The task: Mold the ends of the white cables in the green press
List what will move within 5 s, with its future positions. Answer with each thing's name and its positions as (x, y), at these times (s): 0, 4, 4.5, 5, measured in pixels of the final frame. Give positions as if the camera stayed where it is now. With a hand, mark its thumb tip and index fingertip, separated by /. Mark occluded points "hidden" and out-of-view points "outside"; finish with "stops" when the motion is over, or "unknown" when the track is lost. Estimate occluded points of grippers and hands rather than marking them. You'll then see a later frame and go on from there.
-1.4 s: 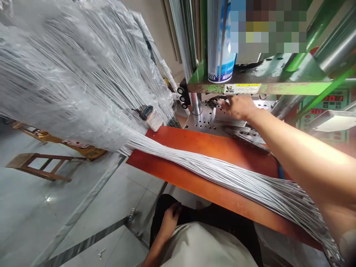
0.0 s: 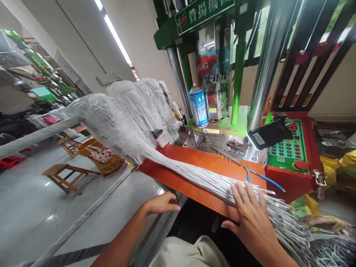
bunch of four white cables: hidden (221, 168) (219, 161) (216, 155)
left hand: (182, 205)/(177, 201) (232, 178)/(225, 190) unknown
right hand: (228, 207)/(231, 184) (232, 168)/(235, 160) unknown

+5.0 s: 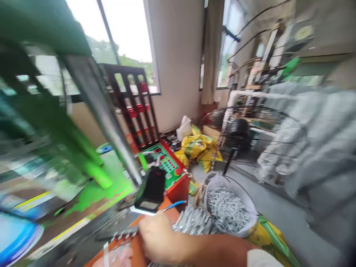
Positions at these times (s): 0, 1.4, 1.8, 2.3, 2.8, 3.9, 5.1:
metal cable-holder bar: (117, 236) (123, 233) (122, 237) (126, 235) (126, 236) (129, 236) (123, 245)
bunch of four white cables: (111, 256) outside outside outside outside outside outside
left hand: (148, 227)/(146, 240) (119, 241)/(122, 250) (129, 241)/(129, 256) (117, 245)/(120, 255) (119, 238)/(121, 250) (123, 242)/(124, 255) (94, 241)/(89, 264)
right hand: (144, 239)/(147, 236) (142, 235)/(141, 233) (139, 243)/(142, 244) (141, 236)/(143, 236) (137, 245)/(139, 242) (140, 244)/(141, 241) (137, 245)/(137, 236)

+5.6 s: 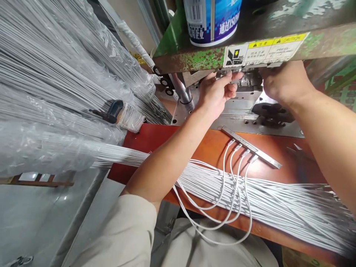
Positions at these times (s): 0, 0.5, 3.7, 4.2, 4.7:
metal cable-holder bar: (251, 148) (251, 148) (251, 148) (251, 148) (241, 143)
metal cable-holder bar: (250, 77) (269, 117) (239, 135) (245, 140) (245, 140)
white plastic molding sprue: (229, 76) (243, 85) (211, 154) stops
left hand: (229, 72)/(231, 68) (237, 91)/(236, 97) (205, 155)/(206, 160) unknown
right hand: (257, 67)/(253, 63) (295, 121)/(290, 119) (255, 132)/(261, 147) unknown

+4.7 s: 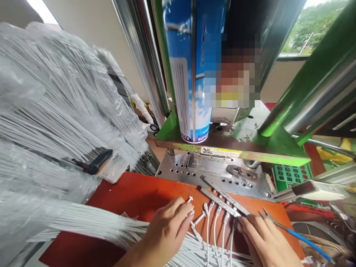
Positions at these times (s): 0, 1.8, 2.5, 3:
bunch of four white cables: (219, 237) (215, 195) (214, 206) (213, 203)
left hand: (188, 215)/(194, 211) (208, 164)/(213, 160) (209, 167)/(214, 159) (210, 170)/(213, 160)
right hand: (250, 237)/(238, 223) (221, 154)/(217, 151) (218, 166)/(216, 166) (218, 170)/(212, 162)

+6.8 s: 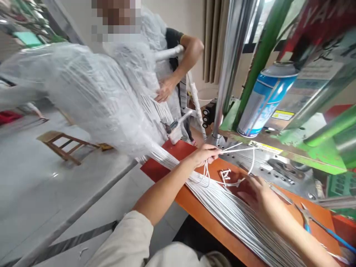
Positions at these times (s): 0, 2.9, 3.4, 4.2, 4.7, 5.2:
metal cable-holder bar: (280, 194) (280, 194) (280, 194) (278, 186) (273, 185) (272, 187)
bunch of four white cables: (231, 150) (241, 163) stops
bunch of four white cables: hidden hidden hidden (253, 223) (243, 215) (247, 215)
left hand: (226, 152)/(224, 156) (228, 183)/(227, 164) outside (298, 205)/(281, 209) (272, 195)/(261, 199) (276, 197)/(267, 202)
right hand: (246, 189)/(242, 178) (241, 200)/(243, 210) unknown

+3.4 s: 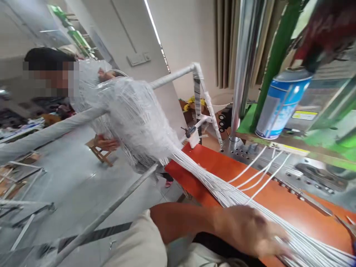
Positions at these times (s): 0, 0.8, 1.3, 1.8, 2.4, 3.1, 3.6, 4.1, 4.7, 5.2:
metal cable-holder bar: (308, 198) (307, 191) (301, 191) (301, 192) (299, 189) (305, 189) (302, 189) (304, 191) (292, 192) (293, 193)
bunch of four white cables: hidden (278, 225) (266, 218) (271, 218) (265, 214) (272, 213) (270, 214) (265, 217) (266, 236) (268, 214)
left hand: outside (333, 212)/(314, 217) (301, 202)/(288, 206) (307, 203)/(295, 209) (294, 199)/(286, 204) (292, 189)/(280, 191) (273, 177)/(269, 183) (281, 181)/(272, 189) (293, 213)/(281, 211) (278, 171)/(271, 160)

